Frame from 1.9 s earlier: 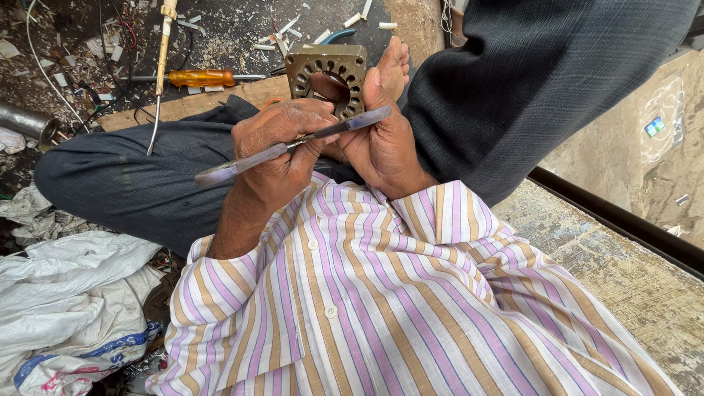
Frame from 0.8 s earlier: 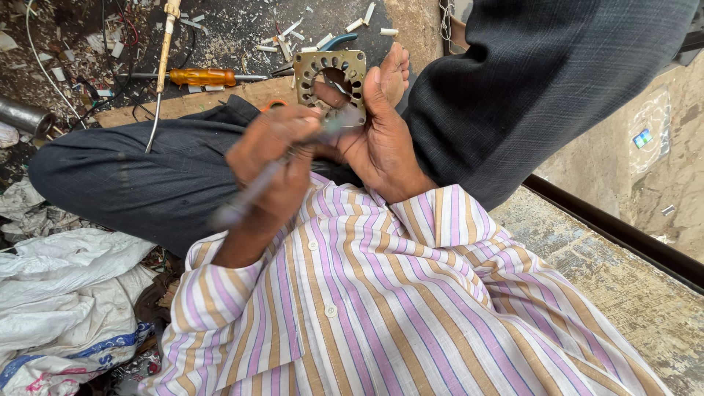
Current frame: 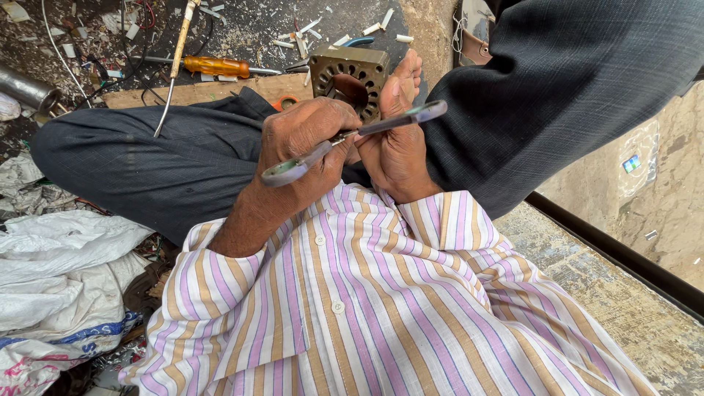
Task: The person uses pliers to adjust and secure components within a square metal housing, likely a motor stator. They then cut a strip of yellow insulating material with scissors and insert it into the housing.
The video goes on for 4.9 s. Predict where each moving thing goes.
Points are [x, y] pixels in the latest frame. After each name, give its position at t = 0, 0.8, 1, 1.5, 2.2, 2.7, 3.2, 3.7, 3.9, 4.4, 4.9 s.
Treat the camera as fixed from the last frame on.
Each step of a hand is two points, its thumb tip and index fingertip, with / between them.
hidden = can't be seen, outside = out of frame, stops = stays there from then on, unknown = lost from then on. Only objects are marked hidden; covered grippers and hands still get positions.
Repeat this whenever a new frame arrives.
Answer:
square metal motor stator: [349, 85] [341, 92] [340, 92] [347, 88] [361, 92] [362, 120] [380, 116] [392, 99] [390, 100] [380, 104] [381, 108]
grey-handled scissors: [339, 140] [359, 174] [348, 151] [359, 149] [203, 137] [294, 124] [236, 155] [325, 177] [327, 170] [350, 183] [329, 180]
left hand: [358, 130]/[348, 126] [358, 155]/[355, 145] [347, 121]/[341, 139] [366, 132]/[356, 124] [252, 108]/[247, 91] [348, 130]/[337, 98] [276, 127]/[279, 114] [357, 151]/[350, 141] [355, 147]/[346, 135] [355, 167]/[345, 163] [346, 171]/[339, 164]
right hand: [401, 90]/[393, 54] [391, 84]/[350, 69] [386, 90]/[347, 78] [394, 89]/[401, 58] [418, 89]/[376, 69] [438, 94]/[364, 79] [432, 85]/[345, 81] [440, 74]/[362, 58] [442, 75]/[365, 63] [432, 72]/[360, 67] [434, 75]/[363, 67]

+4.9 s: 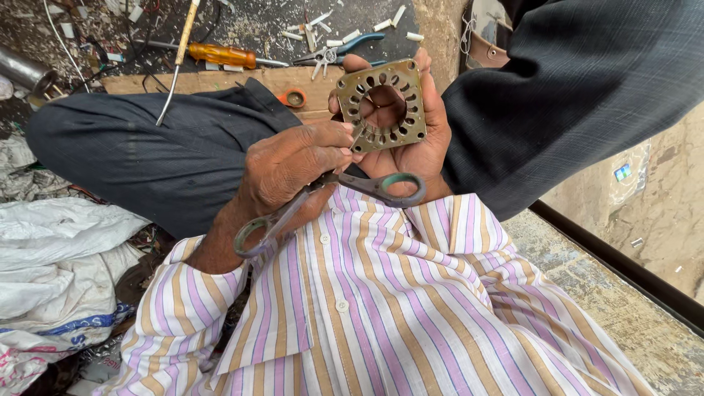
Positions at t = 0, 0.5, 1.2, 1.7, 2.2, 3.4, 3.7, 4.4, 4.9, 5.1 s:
square metal motor stator: [382, 106] [389, 103] [388, 100] [389, 103] [392, 94] [371, 110] [373, 103] [375, 109] [366, 117] [378, 111]
grey-handled scissors: [327, 177] [362, 190] [351, 179] [358, 185] [325, 181] [324, 174] [297, 173] [292, 176] [341, 170] [350, 189]
left hand: [344, 168]/[338, 161] [366, 169]/[352, 170] [361, 155]/[358, 153] [363, 161]/[357, 161] [342, 156]/[334, 152] [342, 153]/[339, 142] [326, 161]/[322, 152] [334, 166]/[333, 157] [351, 157]/[346, 161] [350, 172]/[346, 167]
right hand: [436, 74]/[365, 62] [438, 77]/[365, 61] [435, 76]/[373, 63] [439, 78]/[367, 61] [435, 68]/[364, 57] [419, 73]/[350, 67] [421, 69]/[345, 66] [426, 75]/[353, 65] [417, 95]/[361, 71] [430, 84]/[370, 69]

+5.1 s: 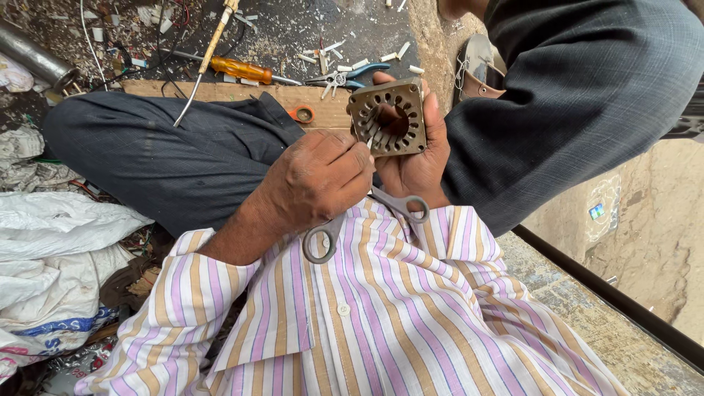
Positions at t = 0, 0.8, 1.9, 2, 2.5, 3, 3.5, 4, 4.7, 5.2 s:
square metal motor stator: [387, 119] [383, 123] [382, 122] [381, 121] [392, 121] [389, 125] [379, 119] [381, 120] [381, 116] [373, 113]
grey-handled scissors: [360, 191] [333, 168] [343, 146] [351, 154] [313, 143] [307, 139] [358, 157] [299, 135] [311, 139] [353, 154]
left hand: [360, 175]/[357, 170] [347, 162]/[346, 153] [350, 140]/[346, 133] [353, 146]/[351, 138] [347, 142]/[344, 127] [345, 146]/[341, 134] [356, 146]/[359, 132] [333, 123]/[327, 112] [344, 127]/[331, 120] [349, 141]/[354, 135]
right hand: [438, 96]/[381, 78] [432, 99]/[372, 86] [433, 97]/[373, 80] [436, 96]/[376, 80] [441, 94]/[372, 87] [440, 99]/[386, 76] [423, 100]/[373, 86] [428, 89]/[369, 82] [423, 90]/[374, 79] [413, 98]/[366, 85]

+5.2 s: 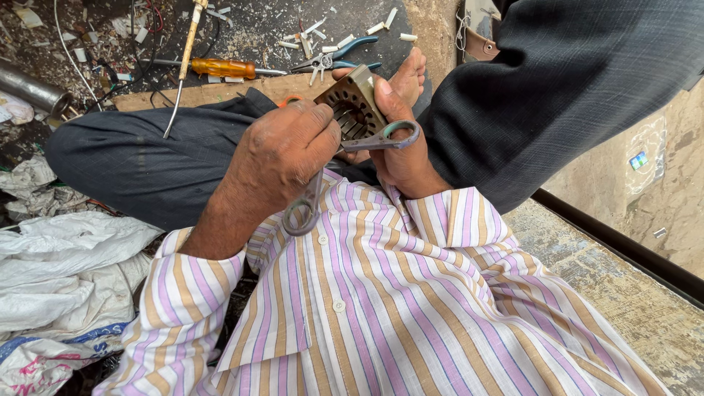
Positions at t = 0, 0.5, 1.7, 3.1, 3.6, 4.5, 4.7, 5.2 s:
square metal motor stator: [352, 105] [347, 115] [357, 109] [356, 117] [349, 117] [349, 124] [345, 126] [346, 131]
grey-handled scissors: [333, 150] [318, 135] [289, 146] [261, 169] [326, 159] [279, 127] [258, 128] [277, 178]
left hand: [328, 136]/[331, 130] [324, 140]/[319, 134] [319, 130]/[313, 126] [309, 153]/[302, 142] [335, 135]/[323, 133] [325, 129]/[311, 104] [305, 122]/[295, 103] [312, 157]/[302, 150]
right hand: [388, 83]/[343, 76] [369, 94]/[343, 106] [393, 74]/[340, 76] [399, 78]/[331, 87] [384, 92]/[333, 86] [406, 95]/[330, 93] [367, 117]/[332, 86] [346, 131]/[333, 102]

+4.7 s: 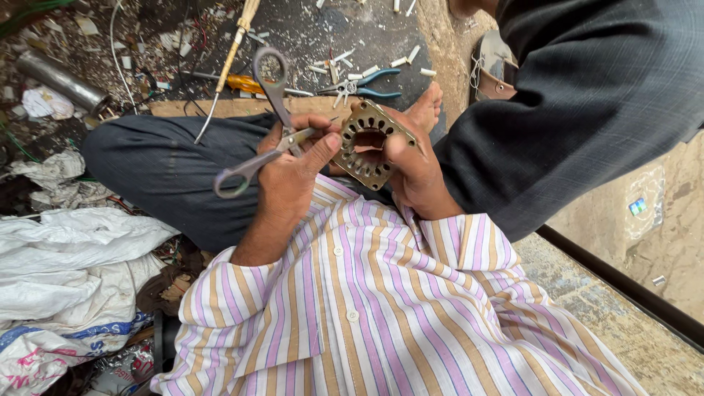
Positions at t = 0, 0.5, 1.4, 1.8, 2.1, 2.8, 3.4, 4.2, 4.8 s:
square metal motor stator: [372, 144] [371, 149] [379, 150] [374, 154] [372, 162] [377, 146] stops
grey-handled scissors: [289, 141] [306, 189] [281, 154] [297, 169] [292, 141] [312, 187] [316, 188] stops
left hand: [334, 138]/[325, 120] [340, 171]/[332, 164] [313, 155]/[312, 145] [338, 154]/[331, 142] [339, 157]/[340, 158] [345, 184]/[340, 171] [342, 184]/[344, 175] [343, 177]/[344, 170] [342, 176]/[342, 170]
right hand: [396, 138]/[362, 106] [372, 149]/[361, 121] [384, 146]/[364, 128] [410, 117]/[365, 120] [408, 110]/[359, 133] [420, 106]/[370, 120] stops

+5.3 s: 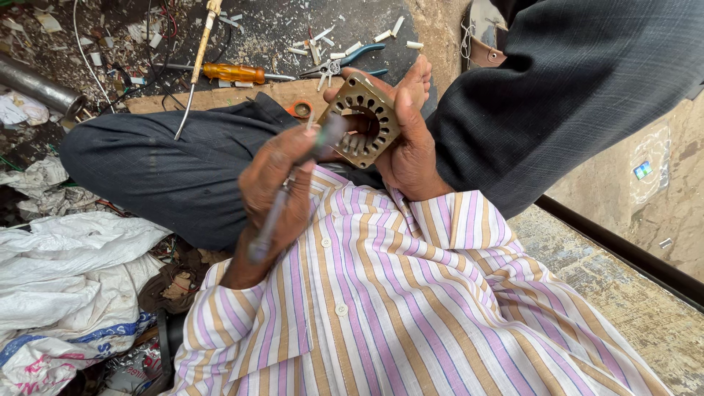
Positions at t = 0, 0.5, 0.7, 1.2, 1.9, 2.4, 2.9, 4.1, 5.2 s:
square metal motor stator: [359, 121] [347, 103] [328, 107] [339, 99] [343, 88] [342, 105] [341, 96] [344, 95] [357, 115]
grey-handled scissors: [292, 178] [348, 168] [255, 140] [254, 116] [315, 181] [313, 151] [345, 161] [341, 136] [299, 110]
left hand: [312, 152]/[315, 134] [356, 146]/[349, 132] [309, 129]/[282, 108] [289, 99]/[286, 80] [335, 163]/[331, 150] [337, 138]/[327, 150] [348, 138]/[345, 130] [341, 128]/[337, 131] [327, 107]/[328, 84]
right hand: [410, 90]/[350, 75] [402, 106]/[364, 70] [366, 126]/[348, 87] [346, 147]/[344, 110] [344, 139]/[354, 97] [350, 144]/[354, 115] [352, 131]/[357, 92] [357, 139]/[363, 101] [439, 102]/[348, 101]

